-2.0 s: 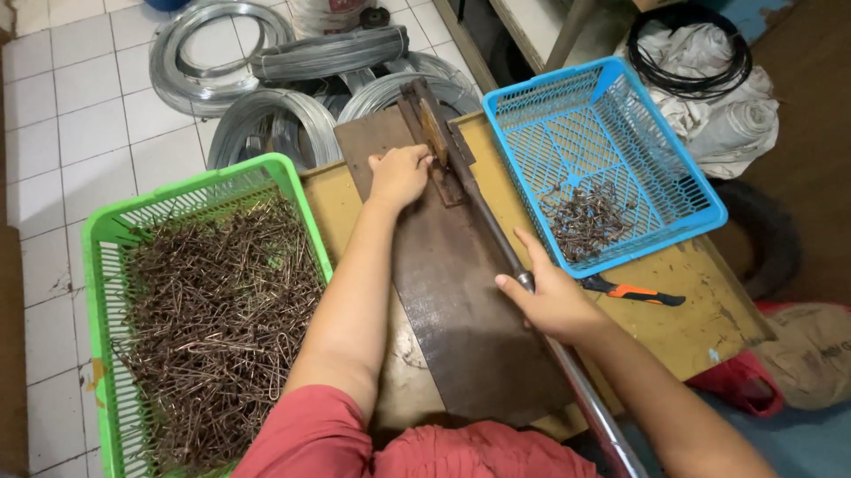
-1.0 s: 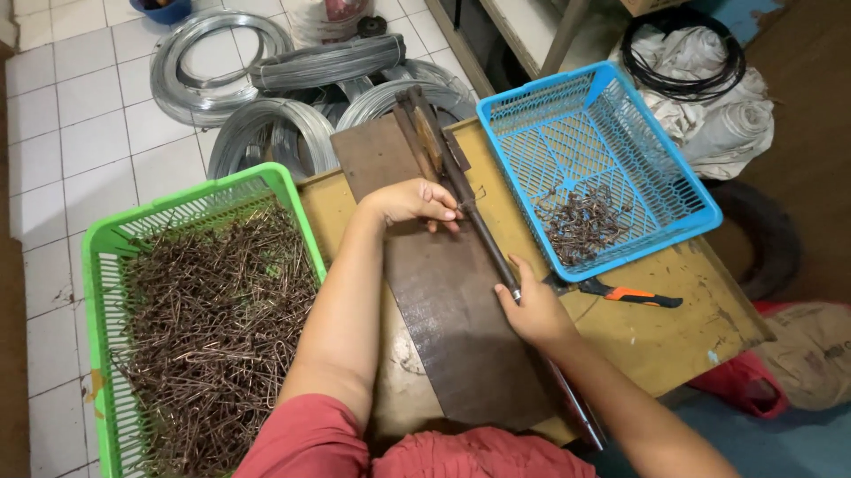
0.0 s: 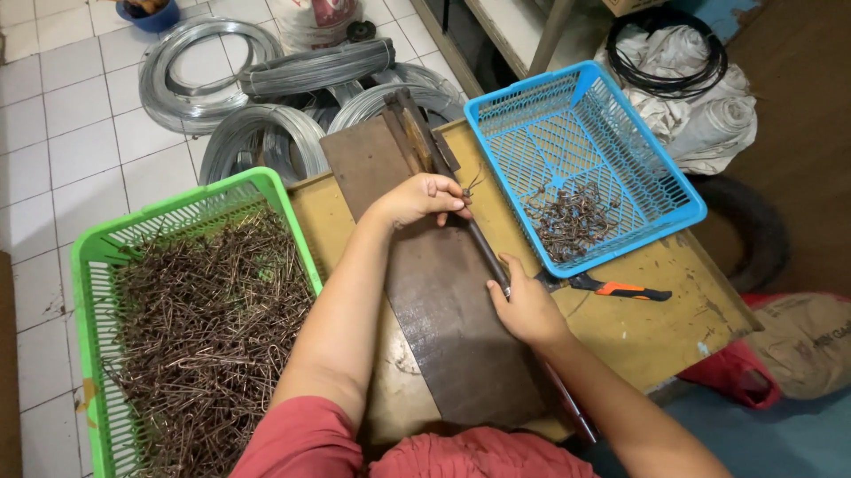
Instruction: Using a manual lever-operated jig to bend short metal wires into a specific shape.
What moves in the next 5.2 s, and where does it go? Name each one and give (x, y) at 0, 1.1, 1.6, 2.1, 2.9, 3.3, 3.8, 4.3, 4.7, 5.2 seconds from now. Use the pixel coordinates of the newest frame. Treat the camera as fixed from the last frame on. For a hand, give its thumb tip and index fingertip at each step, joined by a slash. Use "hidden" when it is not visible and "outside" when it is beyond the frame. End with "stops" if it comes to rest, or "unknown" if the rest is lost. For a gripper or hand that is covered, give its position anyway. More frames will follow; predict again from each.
long metal jig lever: (507, 289) (502, 287) (499, 289) (500, 289) (500, 287) (500, 287) (499, 289) (491, 296) (491, 299) (502, 278)
short copper wire loop: (471, 187) (521, 216) hidden hidden hidden hidden hidden hidden hidden hidden
short copper wire loop: hidden hidden hidden hidden hidden hidden (268, 235) (282, 228) (345, 221) (408, 182)
left hand: (464, 207)/(468, 200) (516, 224)/(519, 227) (564, 229)/(563, 205) (356, 212)/(327, 190) (289, 276)/(276, 265) (268, 266)/(267, 263) (259, 243)/(264, 233) (273, 243)/(276, 230) (339, 230)/(337, 214) (397, 189)/(395, 183)
right hand: (492, 283)/(501, 259) (490, 283)/(497, 260) (486, 283)/(499, 273) (481, 291)/(493, 259) (478, 290)/(490, 257) (480, 291)/(491, 260) (476, 294)/(489, 262) (468, 298)/(470, 245) (475, 303)/(470, 245) (489, 286)/(480, 235)

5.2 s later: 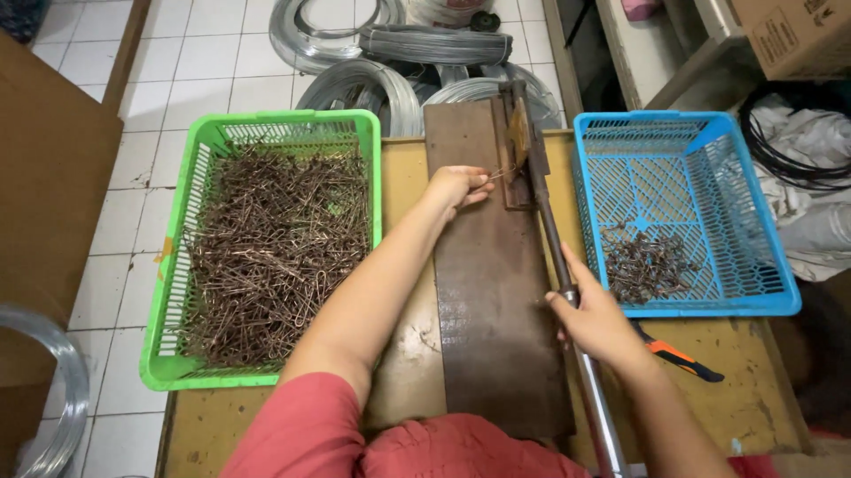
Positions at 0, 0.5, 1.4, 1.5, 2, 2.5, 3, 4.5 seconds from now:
short copper wire loop: (499, 174) (501, 165) (523, 161) (527, 159) (529, 158) (529, 159) (552, 146) (552, 146)
left hand: (487, 177)/(486, 170) (483, 170)/(486, 164) (515, 156)/(505, 157) (513, 155)/(508, 155) (518, 157)/(508, 152) (520, 157)/(510, 152) (571, 161)/(552, 131) (627, 284)/(638, 246)
right hand: (553, 298)/(562, 246) (558, 293)/(569, 235) (562, 299)/(570, 245) (557, 304)/(565, 249) (563, 301)/(570, 251) (555, 296)/(564, 249) (559, 297)/(565, 257) (542, 293)/(557, 302)

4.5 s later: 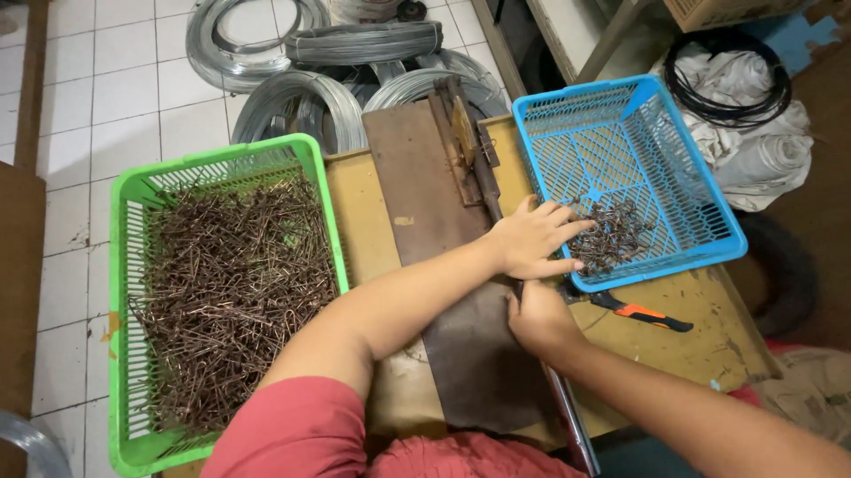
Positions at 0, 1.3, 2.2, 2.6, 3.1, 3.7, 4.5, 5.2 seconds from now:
long metal jig lever: (525, 295) (524, 296) (531, 299) (531, 300) (553, 271) (558, 258) (544, 292) (523, 302)
short copper wire loop: (468, 159) (468, 159) (471, 157) (460, 158) (460, 166) (467, 171) (478, 193) (481, 159)
left hand: (583, 267)/(588, 226) (575, 268)/(592, 224) (460, 163)/(455, 159) (451, 160)/(449, 160) (450, 165)/(452, 162) (454, 171)/(457, 171) (471, 203)/(477, 194) (478, 191)/(477, 179)
right hand: (506, 288)/(522, 294) (508, 287)/(522, 300) (512, 294)/(524, 247) (508, 296)/(516, 252) (567, 256)/(558, 221) (569, 237)/(556, 209) (538, 276)/(540, 252) (502, 299)/(525, 268)

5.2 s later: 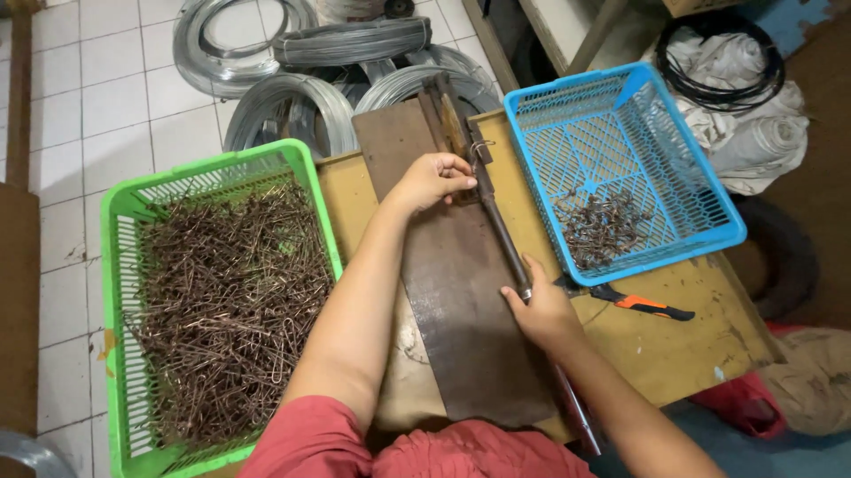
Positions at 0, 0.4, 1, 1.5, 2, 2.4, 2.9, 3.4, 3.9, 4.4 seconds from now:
long metal jig lever: (525, 293) (524, 291) (525, 287) (523, 289) (524, 289) (523, 288) (521, 290) (523, 292) (539, 261) (548, 261)
short copper wire loop: (477, 151) (548, 206) hidden hidden hidden hidden hidden hidden hidden hidden
short copper wire loop: hidden hidden hidden hidden hidden hidden (303, 231) (328, 202) (438, 164) (457, 163)
left hand: (476, 184)/(474, 173) (536, 224)/(540, 216) (569, 248)/(577, 223) (405, 199)/(399, 177) (313, 246)/(302, 240) (309, 247)/(306, 246) (313, 226)/(316, 220) (338, 217)/(338, 196) (434, 169)/(430, 164) (455, 161)/(451, 156)
right hand: (505, 291)/(526, 259) (505, 288)/(519, 261) (507, 283)/(524, 276) (506, 288)/(516, 256) (505, 290)/(516, 257) (504, 291)/(517, 258) (501, 293)/(514, 259) (504, 293)/(511, 248) (520, 267)/(520, 215) (528, 268)/(528, 215)

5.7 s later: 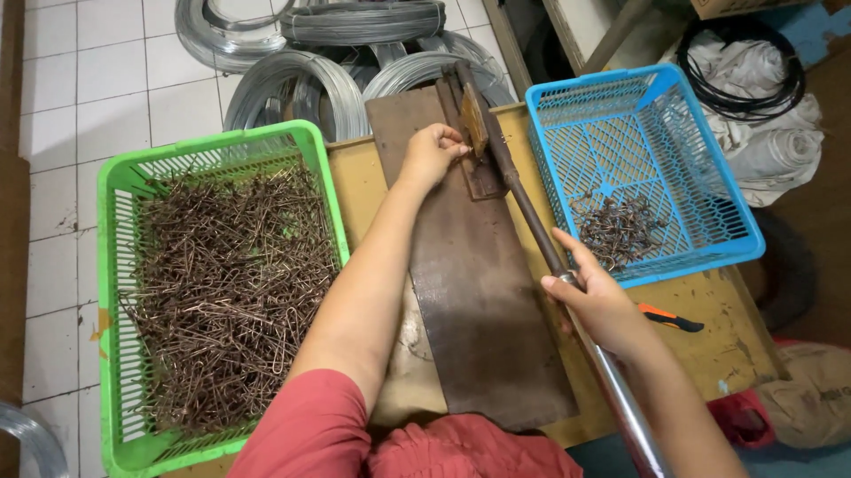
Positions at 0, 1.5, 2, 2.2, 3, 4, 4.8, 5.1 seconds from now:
long metal jig lever: (566, 280) (552, 290) (546, 287) (542, 288) (537, 296) (531, 289) stops
left hand: (467, 150)/(461, 140) (464, 149)/(463, 145) (457, 138)/(451, 130) (535, 176)/(544, 145) (602, 283)/(595, 250) (599, 277)/(590, 241) stops
right hand: (549, 281)/(554, 233) (534, 278)/(533, 243) (533, 277)/(533, 242) (529, 277)/(527, 247) (504, 286)/(527, 285) (508, 279)/(527, 294) (516, 283)/(521, 282) (517, 276)/(525, 270)

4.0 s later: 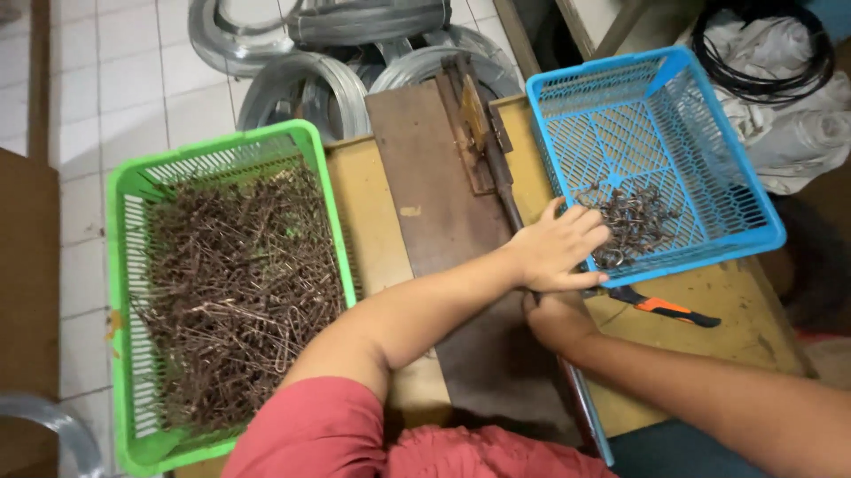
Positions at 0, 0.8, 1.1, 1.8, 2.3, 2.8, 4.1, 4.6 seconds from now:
long metal jig lever: (537, 292) (537, 290) (537, 295) (539, 291) (537, 291) (538, 290) (565, 253) (564, 258)
left hand: (607, 280)/(598, 242) (608, 279)/(598, 243) (608, 280)/(596, 242) (466, 147)/(462, 133) (456, 144)/(459, 142) (458, 143)/(460, 141) (456, 152)/(462, 150) (460, 156)/(466, 153)
right hand: (514, 282)/(535, 297) (520, 287)/(525, 286) (520, 281)/(529, 273) (516, 289)/(529, 233) (510, 279)/(521, 241) (513, 281)/(523, 250) (558, 228)/(559, 196) (550, 238)/(557, 205)

